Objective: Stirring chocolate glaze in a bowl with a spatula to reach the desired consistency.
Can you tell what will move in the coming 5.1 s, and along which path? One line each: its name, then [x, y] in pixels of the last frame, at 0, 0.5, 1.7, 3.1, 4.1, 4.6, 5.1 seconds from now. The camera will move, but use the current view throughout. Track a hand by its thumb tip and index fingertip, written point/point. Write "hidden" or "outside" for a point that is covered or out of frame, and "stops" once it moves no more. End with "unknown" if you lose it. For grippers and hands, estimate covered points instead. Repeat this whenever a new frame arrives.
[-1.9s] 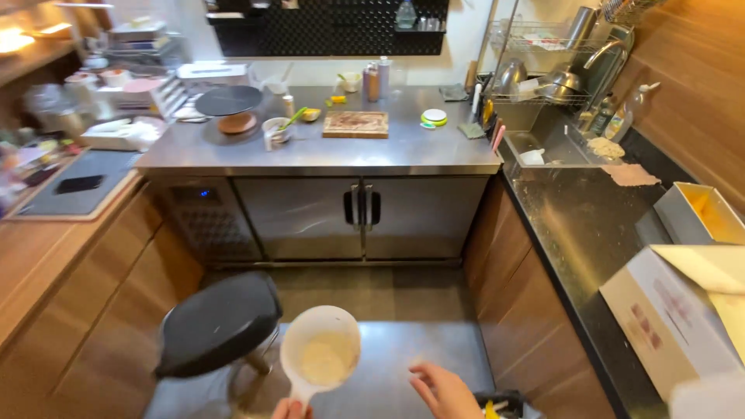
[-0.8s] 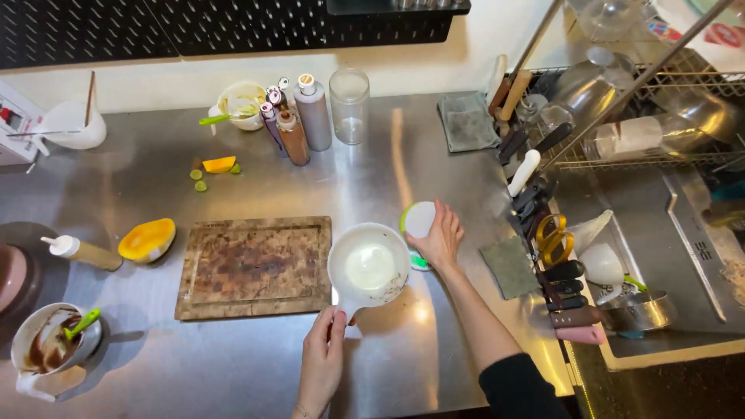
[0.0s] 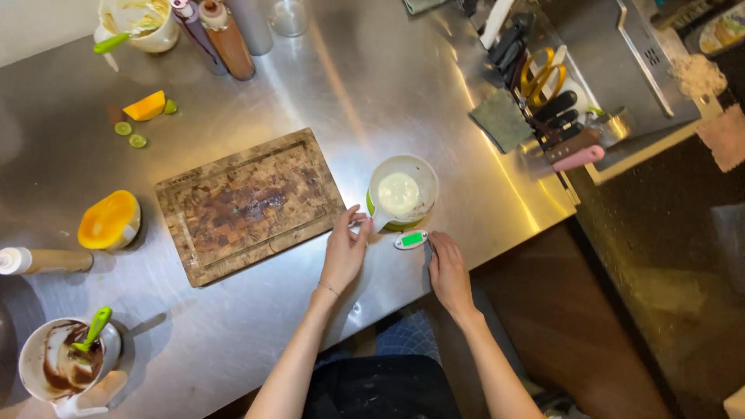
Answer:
white handled mixing cup (dark chocolate): [67, 360] [67, 360] [56, 368] [128, 331] [101, 332] stops
green spatula: [93, 329] [93, 329] [100, 340] [424, 191] [444, 190] [437, 191] [451, 188]
left hand: [368, 221]/[360, 210] [248, 366]/[252, 352] [95, 407]/outside [170, 347]/[154, 367] [148, 388]/[142, 392] [193, 390]/[198, 386] [237, 354]/[244, 342]
right hand: [436, 255]/[428, 237] [438, 255]/[430, 233] [163, 329]/[175, 327] [443, 198]/[464, 208] [467, 195]/[483, 200] [455, 196]/[472, 195] [473, 191]/[482, 188]

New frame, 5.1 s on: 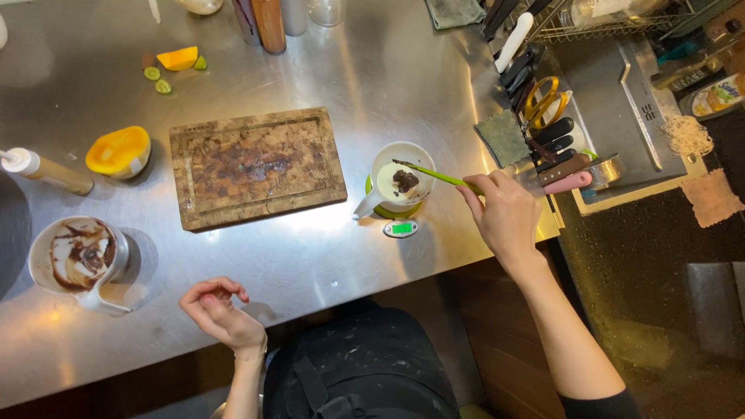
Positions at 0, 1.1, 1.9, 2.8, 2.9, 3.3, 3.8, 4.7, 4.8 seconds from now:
white handled mixing cup (cream): [403, 176] [403, 176] [394, 182] [342, 191] [342, 188] [335, 183] [266, 202] [274, 253] [276, 254]
green spatula: [439, 176] [441, 187] [412, 184] [361, 204] [368, 187] [363, 206] [272, 205] [289, 253] [288, 242]
left hand: [205, 295]/[214, 287] [318, 226]/[308, 212] [391, 220]/[367, 214] [348, 232]/[318, 238] [346, 230]/[323, 231] [340, 227]/[316, 229] [280, 247]/[254, 253] [284, 288]/[265, 291] [286, 288]/[269, 289]
right hand: [458, 185]/[467, 183] [457, 202]/[458, 193] [439, 191]/[437, 194] [402, 202]/[391, 209] [416, 191]/[398, 195] [413, 207]/[391, 212] [310, 192]/[315, 204] [324, 251]/[310, 257] [322, 243]/[307, 246]

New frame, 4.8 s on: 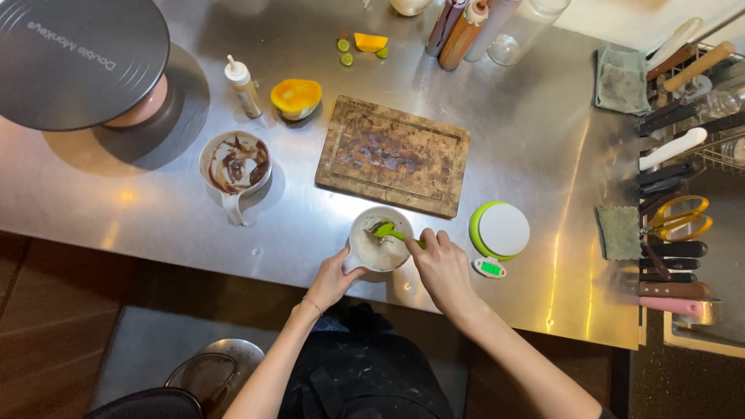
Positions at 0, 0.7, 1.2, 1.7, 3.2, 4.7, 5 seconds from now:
white handled mixing cup (cream): [381, 239] [367, 237] [356, 235] [355, 238] [359, 243] [351, 232] [350, 232]
green spatula: [397, 234] [387, 240] [374, 247] [378, 241] [383, 232] [368, 238] [370, 237]
left hand: [376, 271]/[359, 265] [362, 262]/[356, 243] [357, 261]/[347, 247] [358, 263]/[349, 248] [359, 263]/[351, 247] [353, 257]/[347, 237] [353, 257]/[346, 237]
right hand: [426, 249]/[411, 244] [409, 262]/[399, 257] [390, 269]/[385, 262] [393, 262]/[388, 254] [408, 247]/[404, 244] [390, 262]/[378, 253] [390, 261]/[382, 253]

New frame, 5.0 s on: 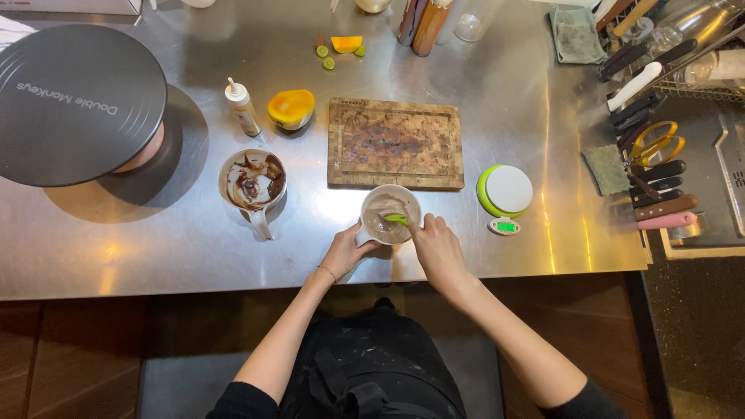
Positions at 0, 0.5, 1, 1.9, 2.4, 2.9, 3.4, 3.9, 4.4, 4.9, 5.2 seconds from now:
white handled mixing cup (dark chocolate): [253, 180] [253, 180] [253, 180] [253, 180] [282, 179] [387, 205] [389, 169] [399, 123] [310, 188] [305, 211] [305, 211]
green spatula: [400, 220] [392, 221] [391, 236] [394, 228] [429, 235] [425, 175] [447, 139] [496, 92] [424, 186] [420, 204] [406, 194]
left hand: [387, 243]/[374, 227] [387, 242]/[374, 227] [387, 244]/[374, 230] [311, 233]/[290, 230] [303, 221]/[280, 232] [355, 238]/[335, 235] [317, 199]/[318, 199] [322, 162]/[327, 171] [307, 223]/[288, 231] [374, 261]/[347, 231] [394, 249]/[372, 244]
right hand: [424, 237]/[414, 232] [416, 240]/[402, 234] [415, 251]/[401, 246] [420, 243]/[413, 235] [449, 244]/[445, 240] [464, 178]/[462, 175] [527, 143]/[473, 128] [613, 88]/[529, 81] [463, 200]/[450, 195] [444, 207]/[445, 209] [433, 185]/[433, 187]

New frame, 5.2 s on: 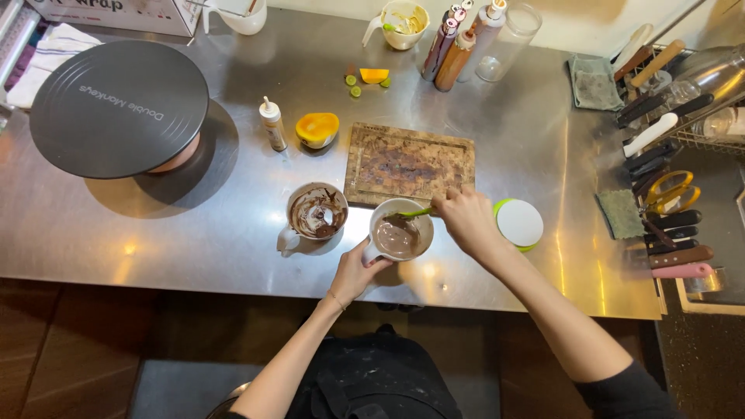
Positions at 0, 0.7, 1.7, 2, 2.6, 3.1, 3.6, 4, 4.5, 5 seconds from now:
white handled mixing cup (cream): [400, 229] [311, 193] [316, 195] [314, 192] [314, 190] [320, 191] [323, 190] [321, 187] [323, 184] [318, 178]
green spatula: [416, 213] [344, 167] [347, 210] [351, 203] [357, 189] [355, 186] [343, 170] [338, 165] [324, 191] [350, 199]
left hand: [400, 265]/[379, 259] [287, 214]/[290, 205] [292, 207]/[286, 217] [291, 206]/[286, 214] [292, 209]/[287, 216] [293, 206]/[290, 210] [288, 210]/[298, 199] [284, 206]/[291, 196] [284, 199]/[293, 195] [281, 195]/[275, 202]
right hand: [443, 206]/[443, 209] [370, 170]/[361, 165] [367, 215]/[358, 212] [373, 215]/[366, 210] [380, 198]/[372, 192] [377, 199]/[367, 193] [368, 177]/[357, 171] [362, 173]/[356, 170] [348, 186]/[344, 188] [377, 208]/[365, 197]

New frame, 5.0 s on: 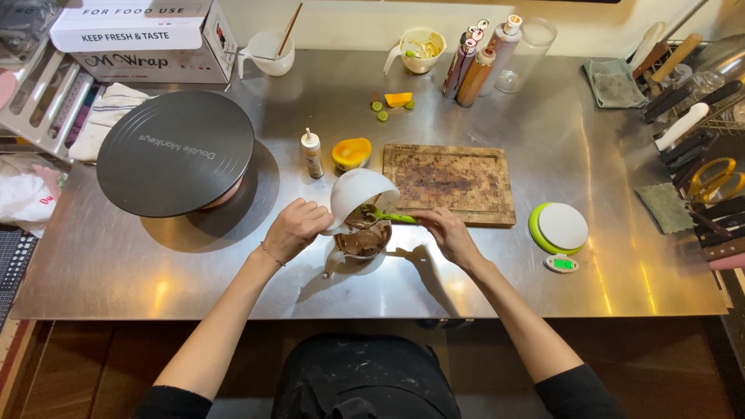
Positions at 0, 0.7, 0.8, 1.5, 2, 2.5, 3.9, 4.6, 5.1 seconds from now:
white handled mixing cup (cream): [362, 198] [358, 200] [358, 200] [332, 195] [273, 226] stops
green spatula: [392, 216] [398, 225] [393, 217] [392, 231] [383, 218] [389, 235] [370, 240] [368, 235] [366, 235]
left hand: [328, 218]/[322, 225] [330, 222]/[319, 230] [331, 224]/[321, 231] [315, 240]/[318, 237] [282, 259]/[264, 269] [358, 258]/[340, 254] stops
right hand: [420, 222]/[408, 212] [431, 223]/[415, 222] [430, 220]/[417, 217] [422, 240]/[408, 235] [411, 218]/[406, 219] [404, 229]/[410, 235] [397, 254]/[386, 250] [398, 249]/[387, 242] [396, 250]/[385, 242]

